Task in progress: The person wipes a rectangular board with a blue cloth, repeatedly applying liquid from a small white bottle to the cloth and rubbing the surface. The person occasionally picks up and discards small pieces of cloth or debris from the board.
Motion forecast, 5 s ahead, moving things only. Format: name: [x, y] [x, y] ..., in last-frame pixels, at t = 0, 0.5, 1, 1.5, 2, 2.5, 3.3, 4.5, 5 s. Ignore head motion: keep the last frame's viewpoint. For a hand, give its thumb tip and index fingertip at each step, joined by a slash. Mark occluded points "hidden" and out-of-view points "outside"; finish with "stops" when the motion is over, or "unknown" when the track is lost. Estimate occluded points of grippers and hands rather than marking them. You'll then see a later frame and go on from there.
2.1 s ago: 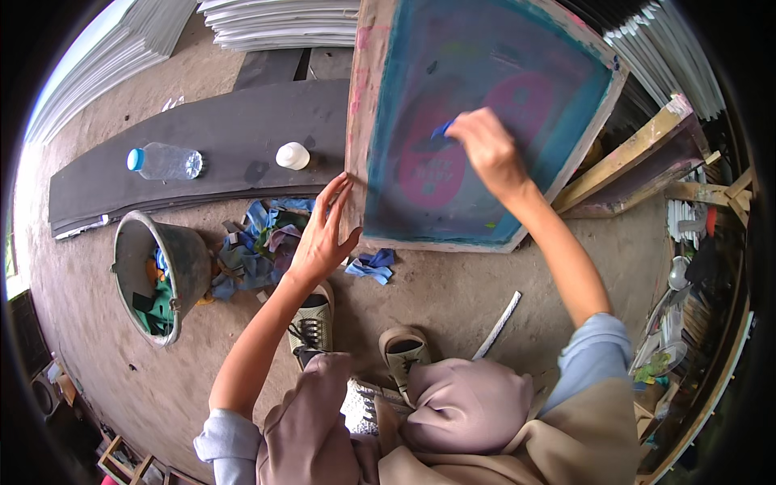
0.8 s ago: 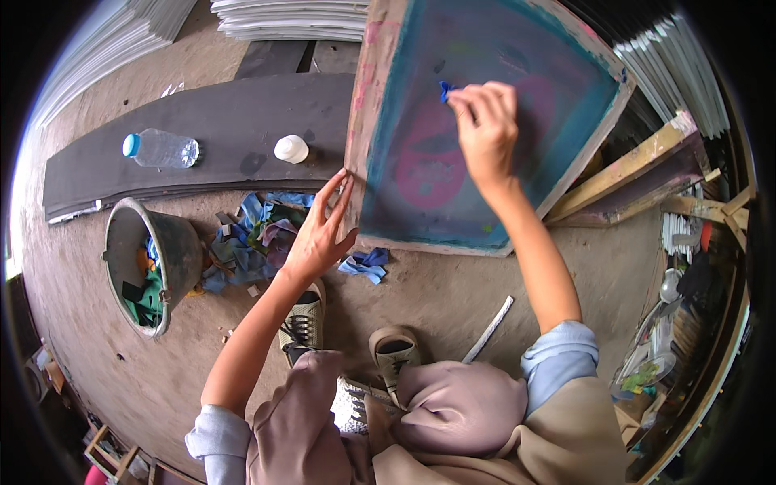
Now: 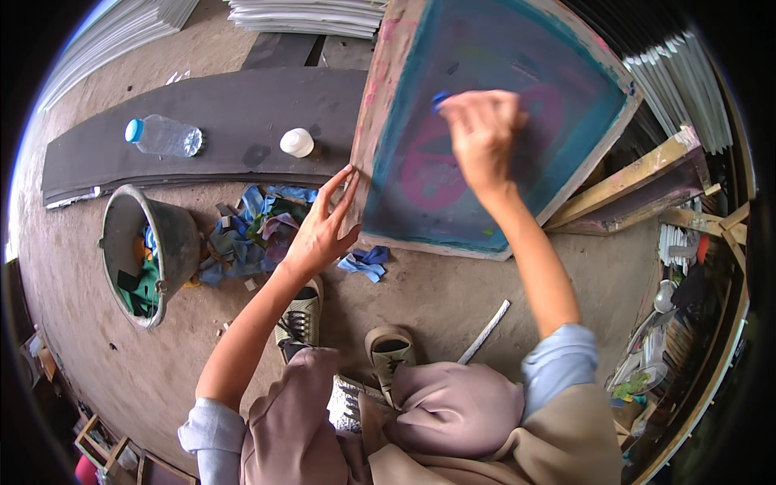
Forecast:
royal blue cloth scrap: [440, 101] [440, 82] [388, 146] [400, 168] [475, 47] [500, 31] [514, 46] [468, 113] [424, 203]
right hand: [445, 107]/[444, 108] [448, 91]/[445, 88] [394, 153]/[392, 151] [409, 168]/[405, 166] [473, 54]/[472, 53] [497, 42]/[497, 43] [514, 57]/[513, 56] [472, 125]/[466, 120] [396, 251]/[393, 238]

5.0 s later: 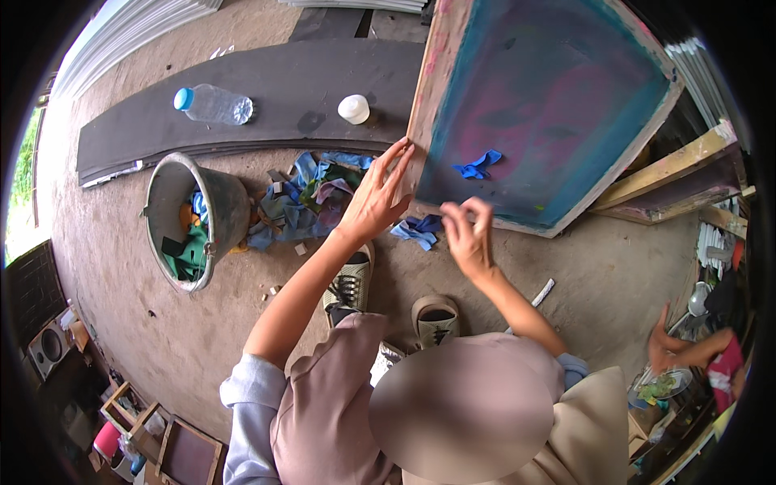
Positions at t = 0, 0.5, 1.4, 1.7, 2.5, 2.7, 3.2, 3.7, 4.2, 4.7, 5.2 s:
light blue cloth scrap: [415, 235] [418, 216] [521, 30] [454, 90] [451, 18] [457, 120] [486, 130] [451, 146] [423, 106] [442, 41] outside
left hand: [407, 199]/[414, 146] [382, 204]/[381, 161] [390, 194]/[384, 147] [384, 192]/[378, 143] [399, 184]/[394, 135] [405, 179]/[400, 125] [401, 166]/[403, 115] [401, 166]/[399, 116] [401, 163]/[403, 113] [398, 167]/[406, 116] [411, 149]/[398, 97]
right hand: [448, 221]/[446, 208] [440, 221]/[439, 212] [511, 71]/[534, 36] [482, 108]/[464, 72] [479, 68]/[478, 28] [489, 131]/[469, 104] [503, 151]/[498, 122] [460, 176]/[465, 142] [437, 142]/[441, 101] [463, 83]/[467, 44] [508, 42]/[531, 10]

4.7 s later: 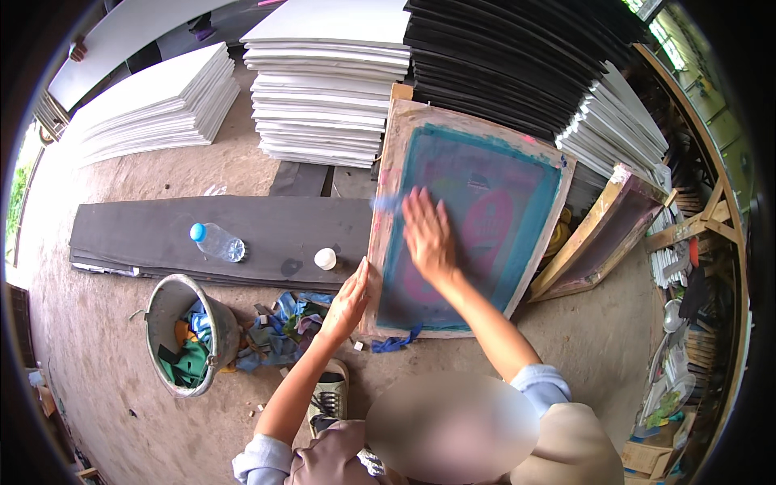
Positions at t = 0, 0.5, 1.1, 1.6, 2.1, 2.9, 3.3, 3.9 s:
light blue cloth scrap: [388, 202] [439, 156] [410, 211] [416, 214] [439, 277] [387, 378] [378, 346] [376, 354]
left hand: [364, 301]/[367, 261] [372, 287]/[360, 247] [358, 287]/[359, 243] [364, 289]/[362, 245] [386, 288]/[378, 236] [373, 329]/[368, 306] [376, 342]/[375, 335] [376, 349]/[380, 339]
right hand: [406, 230]/[406, 200] [435, 191]/[448, 161] [408, 242]/[421, 213] [423, 244]/[429, 216] [457, 267]/[441, 248] [402, 317]/[392, 309] [418, 326]/[414, 318] [405, 334]/[405, 331]

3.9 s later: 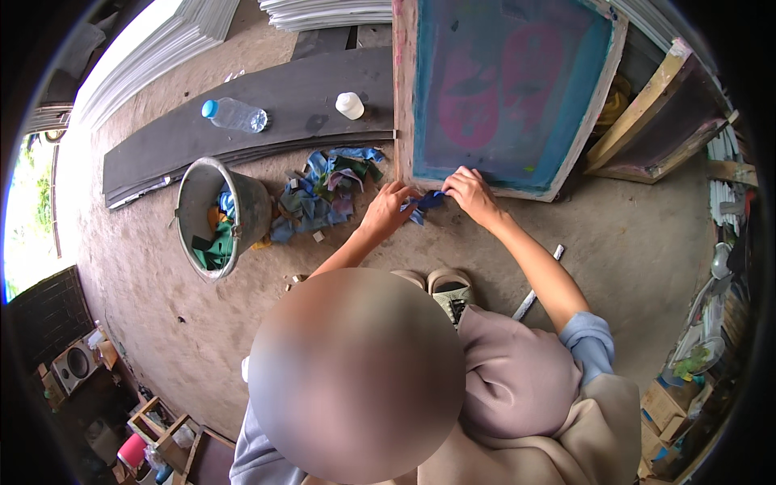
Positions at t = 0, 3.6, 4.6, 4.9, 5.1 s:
royal blue cloth scrap: [430, 199] [488, 106] [439, 111] [440, 90] [454, 101]
small white bottle: [350, 105] [460, 106] [410, 113] [367, 99] [363, 109]
left hand: [413, 206]/[417, 195] [442, 115]/[442, 79] [378, 111]/[372, 86] [381, 113]/[364, 87] [379, 118]/[365, 100]
right hand: [446, 190]/[445, 186] [493, 81]/[478, 77] [445, 80]/[431, 80] [449, 71]/[438, 71] [463, 90]/[451, 89]

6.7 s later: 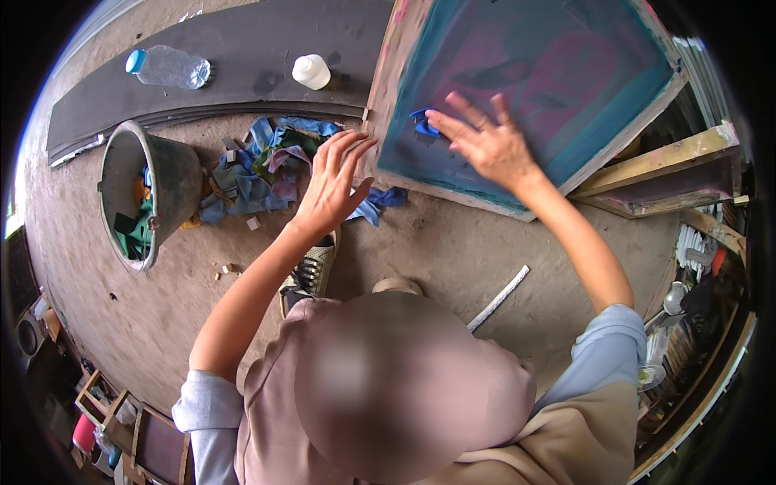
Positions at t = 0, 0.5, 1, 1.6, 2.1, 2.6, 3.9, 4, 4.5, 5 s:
royal blue cloth scrap: [424, 122] [429, 135] [436, 119] [426, 106] [422, 139] [452, 107] [465, 133] [498, 84] [465, 128] [452, 157]
right hand: [455, 132]/[437, 103] [456, 142]/[441, 117] [437, 140]/[439, 121] [434, 106]/[430, 103] [431, 129]/[429, 131] [451, 115]/[455, 118] [475, 123]/[474, 129] [490, 102]/[490, 108] [470, 125]/[473, 127] [466, 144]/[464, 146]

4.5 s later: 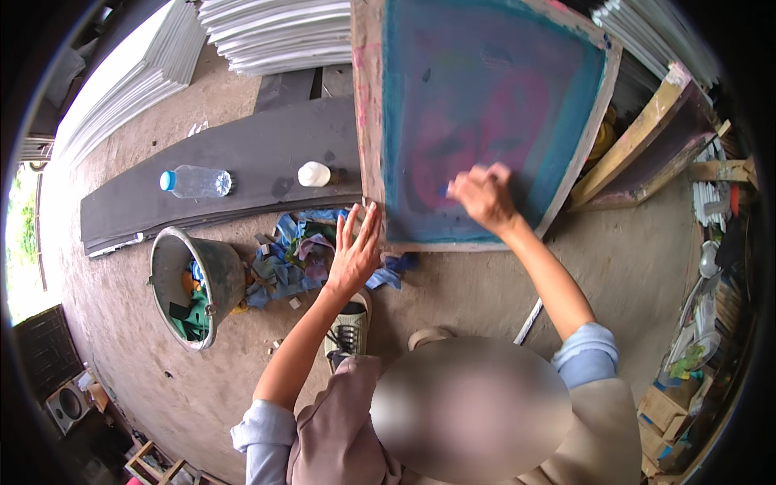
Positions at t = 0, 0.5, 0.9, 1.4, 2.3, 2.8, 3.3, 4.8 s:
royal blue cloth scrap: [451, 187] [448, 214] [473, 179] [469, 200] [444, 127] [421, 73] [449, 140] [408, 281]
light blue cloth scrap: [386, 278] [386, 278] [386, 278] [386, 278] [386, 278] [386, 278] [386, 278] [396, 258]
left hand: [375, 252]/[378, 212] [375, 250]/[378, 211] [377, 251]/[380, 212] [377, 251]/[380, 212] [375, 247]/[383, 211] [375, 244]/[378, 210] [371, 222]/[362, 184] [387, 260]/[385, 252]
right hand: [454, 183]/[457, 183] [457, 199]/[456, 202] [468, 192]/[468, 191] [470, 202]/[469, 207] [422, 203]/[421, 207] [428, 89]/[432, 94] [445, 158]/[449, 160] [412, 257]/[400, 248]

